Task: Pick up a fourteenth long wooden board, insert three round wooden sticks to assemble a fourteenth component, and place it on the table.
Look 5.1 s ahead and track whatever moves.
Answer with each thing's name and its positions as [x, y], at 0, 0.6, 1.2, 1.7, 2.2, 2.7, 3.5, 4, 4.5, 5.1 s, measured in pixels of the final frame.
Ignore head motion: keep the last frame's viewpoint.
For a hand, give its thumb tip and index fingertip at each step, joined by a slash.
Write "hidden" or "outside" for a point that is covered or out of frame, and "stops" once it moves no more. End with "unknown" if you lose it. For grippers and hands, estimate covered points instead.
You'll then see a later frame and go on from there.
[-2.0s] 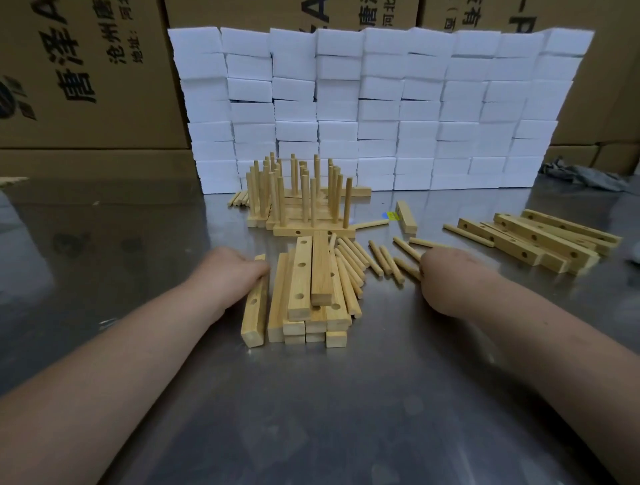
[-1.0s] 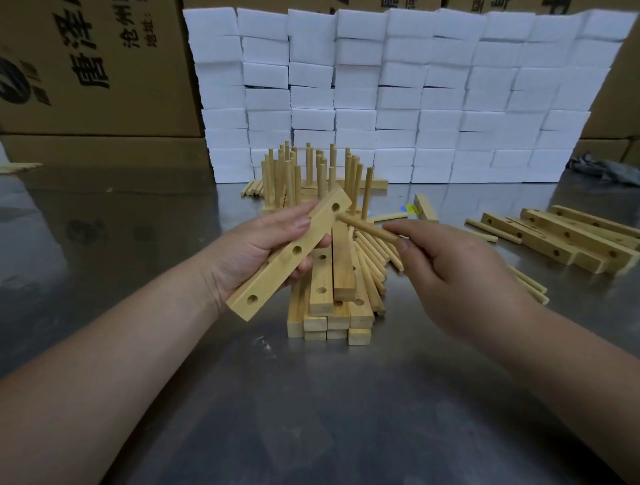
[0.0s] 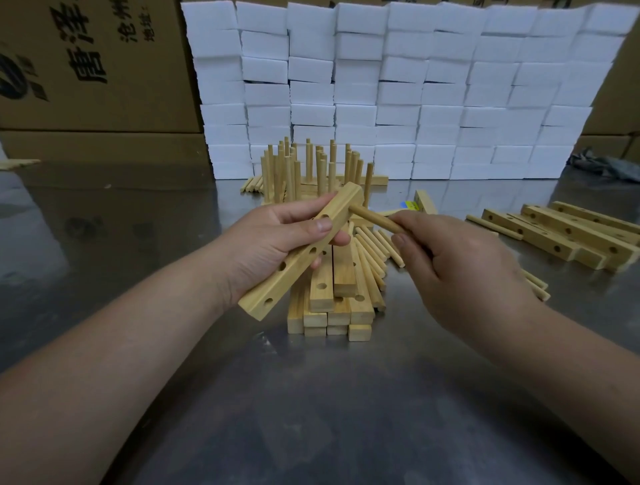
long wooden board with holes: [301, 251] [303, 254] [352, 203] [312, 189] [317, 194] [314, 192] [326, 190] [348, 197] [347, 190] [351, 192]
darker round wooden stick: [386, 223] [387, 230] [429, 194] [376, 166] [381, 179] [377, 178] [392, 180] [434, 186] [432, 180] [437, 186]
round wooden stick: hidden hidden hidden hidden hidden [484, 267] [400, 237] [385, 224] stops
left hand: [334, 228]/[351, 197] [340, 227]/[356, 199] [332, 218]/[348, 216] [283, 201]/[303, 226] [287, 206]/[305, 235] [285, 204]/[304, 234] [296, 205]/[313, 239] [321, 205]/[340, 238] [324, 206]/[348, 192] [338, 203]/[349, 173]
right hand: [391, 234]/[380, 238] [395, 223]/[386, 246] [446, 189]/[424, 197] [467, 235]/[452, 227] [460, 248]/[449, 232] [489, 276]/[481, 270] [392, 246]/[386, 235] [392, 230]/[367, 208] [388, 227]/[384, 219] [388, 226]/[376, 213]

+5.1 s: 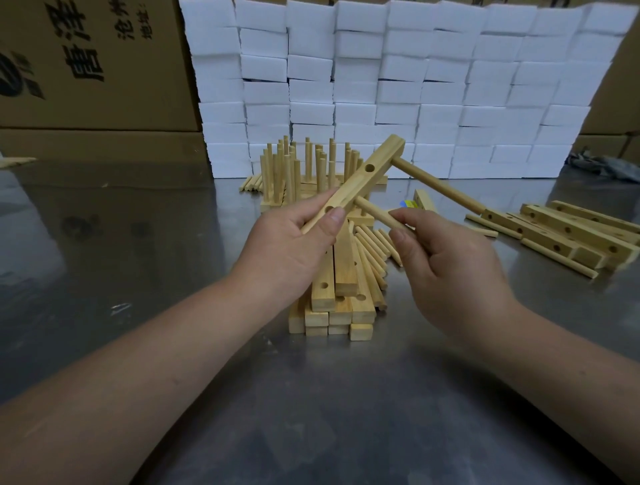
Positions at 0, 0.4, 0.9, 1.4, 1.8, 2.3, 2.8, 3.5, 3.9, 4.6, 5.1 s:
long wooden board with holes: [352, 191] [354, 187] [345, 194] [312, 187] [303, 186] [329, 182] [329, 180] [333, 175] [339, 173] [341, 159] [320, 161]
darker round wooden stick: [439, 185] [444, 184] [429, 183] [380, 153] [362, 142] [395, 148] [398, 147] [405, 139] [419, 142] [424, 126] [401, 127]
round wooden stick: [388, 220] [391, 218] [394, 220] [362, 189] [351, 173] [383, 185] [385, 187] [392, 181] [399, 187] [403, 180] [379, 176]
round wooden stick: hidden hidden hidden [452, 253] [420, 195] [363, 237] [363, 238] [365, 235] [367, 239] [374, 241] [359, 237]
left hand: [340, 202]/[350, 172] [342, 206]/[352, 175] [315, 210]/[350, 184] [286, 206]/[305, 180] [280, 203]/[307, 189] [302, 198]/[328, 182] [306, 192]/[331, 173] [310, 191]/[335, 171] [315, 196]/[334, 172] [316, 191]/[338, 155] [308, 184]/[310, 161]
right hand: [390, 225]/[377, 212] [396, 216]/[377, 216] [423, 199]/[396, 204] [472, 256]/[476, 269] [447, 199]/[435, 199] [382, 240]/[354, 225] [381, 241]/[354, 240] [377, 244]/[350, 234] [371, 248]/[356, 233] [378, 243]/[355, 241] [380, 232]/[358, 204]

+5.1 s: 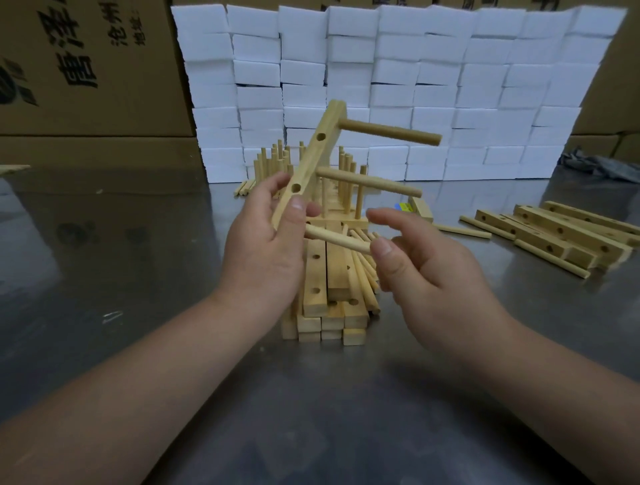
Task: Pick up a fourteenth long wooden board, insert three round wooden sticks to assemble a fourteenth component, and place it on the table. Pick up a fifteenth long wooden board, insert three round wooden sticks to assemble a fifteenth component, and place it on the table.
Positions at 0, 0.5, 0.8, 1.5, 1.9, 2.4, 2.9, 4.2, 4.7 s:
long wooden board with holes: [310, 166] [209, 197] [218, 226] [217, 235] [211, 228] [226, 229] [223, 233] [247, 209] [250, 209]
darker round wooden stick: [390, 132] [239, 145] [238, 177] [220, 193] [188, 221] [244, 188] [238, 189] [250, 172] [253, 170]
round wooden stick: [369, 181] [231, 163] [224, 184] [200, 199] [169, 227] [224, 191] [217, 199] [243, 179] [246, 178]
round wooden stick: [350, 242] [219, 187] [202, 190] [167, 197] [141, 235] [194, 195] [186, 209] [235, 189] [239, 187]
left hand: [298, 190]/[301, 167] [187, 210]/[211, 210] [191, 233]/[211, 228] [204, 230]/[203, 223] [200, 214]/[201, 223] [202, 237]/[197, 223] [192, 254]/[181, 249] [244, 221]/[240, 224] [252, 214]/[245, 227]
right hand: [370, 237]/[348, 209] [384, 240]/[354, 232] [382, 245]/[348, 248] [383, 257]/[342, 265] [365, 259]/[341, 273] [365, 268]/[341, 281] [353, 269]/[338, 286] [354, 287]/[333, 299] [344, 287]/[330, 301]

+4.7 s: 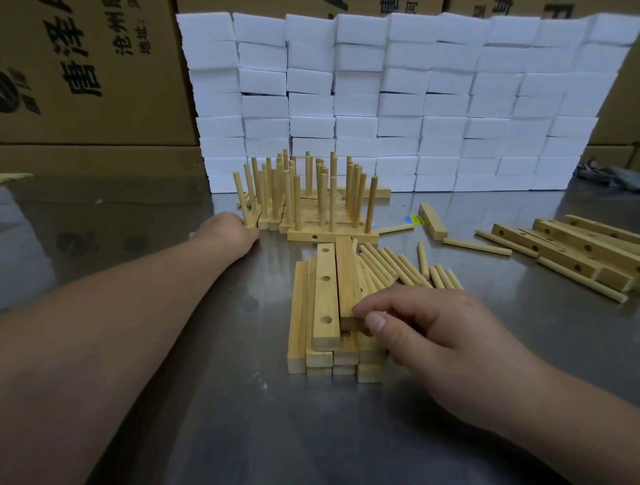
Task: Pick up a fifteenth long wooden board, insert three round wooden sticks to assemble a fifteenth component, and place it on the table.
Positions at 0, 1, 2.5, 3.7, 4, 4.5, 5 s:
round wooden stick: [250, 189] [256, 189] [263, 189] stops
round wooden stick: [242, 198] [246, 197] [254, 198] [257, 193] stops
left hand: [256, 226]/[248, 240] [244, 229]/[245, 224] [265, 222]/[259, 245] [258, 223]/[245, 216] [243, 213]/[249, 219] [295, 241]/[308, 250] [298, 238]/[315, 238]
right hand: [362, 321]/[345, 337] [362, 328]/[341, 342] [360, 318]/[335, 329] [373, 319]/[348, 333] [435, 236]/[417, 249] [449, 266]/[452, 248] [452, 284]/[451, 283]

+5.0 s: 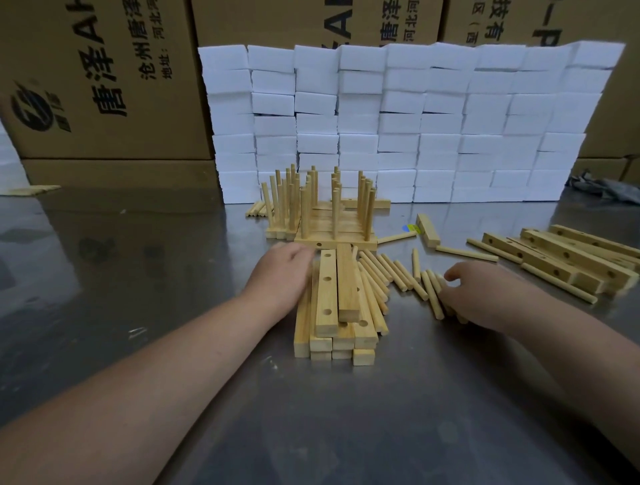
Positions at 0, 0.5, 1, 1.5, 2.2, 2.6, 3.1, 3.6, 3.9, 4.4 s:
long wooden board with holes: [327, 292] [328, 292] [308, 273] [299, 269] [306, 285] [312, 283] [319, 277] [327, 258] [319, 236] [331, 235]
round wooden stick: [447, 292] [442, 286] [439, 247] [388, 252] [383, 255] [385, 253] [396, 252] [399, 252] [373, 285] [366, 288]
left hand: [303, 244]/[318, 244] [340, 260]/[336, 247] [312, 246]/[304, 223] [316, 248]/[317, 198] [339, 237]/[353, 210] [346, 235]/[355, 222] [353, 235]/[368, 220] [344, 236]/[365, 225] [325, 213]/[335, 211] [331, 229]/[349, 204]
right hand: [440, 286]/[440, 286] [438, 294]/[448, 307] [442, 250]/[430, 241] [399, 253]/[376, 239] [393, 259]/[369, 256] [391, 259]/[369, 246] [399, 259]/[378, 248] [401, 258]/[385, 248] [367, 287]/[352, 280] [360, 291]/[348, 265]

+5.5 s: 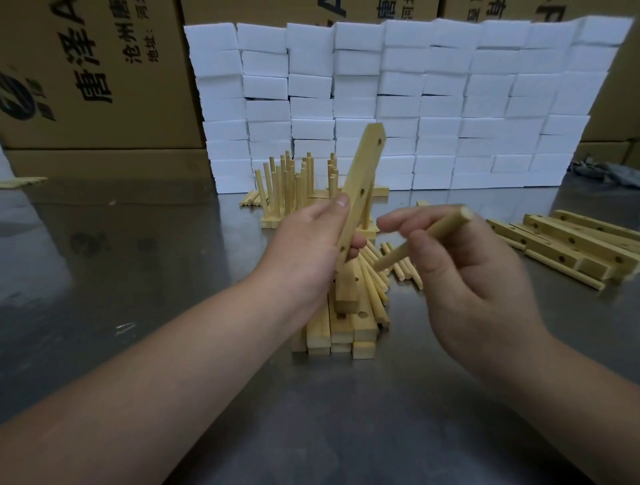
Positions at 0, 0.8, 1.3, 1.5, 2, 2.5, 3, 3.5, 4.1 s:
long wooden board with holes: [357, 195] [358, 197] [368, 187] [368, 187] [337, 177] [325, 206] [333, 200] [354, 207] [359, 209]
round wooden stick: [422, 240] [382, 268] [389, 274] [387, 275] [387, 258] [353, 276] [356, 280] [371, 294] [374, 303]
round wooden stick: hidden hidden hidden hidden [453, 290] [445, 283] [438, 224] [390, 236] [393, 240]
left hand: [345, 191]/[365, 197] [342, 211]/[369, 214] [354, 208]/[377, 232] [353, 208]/[378, 229] [330, 199]/[358, 203] [305, 217]/[336, 234] [311, 215]/[325, 187] [332, 220]/[358, 191] [342, 218]/[363, 190]
right hand: [402, 233]/[387, 244] [373, 271]/[350, 250] [369, 275]/[352, 260] [364, 265]/[341, 272] [424, 204]/[396, 247] [433, 276]/[447, 290] [450, 229]/[436, 232] [405, 250]/[372, 230] [402, 255]/[374, 232]

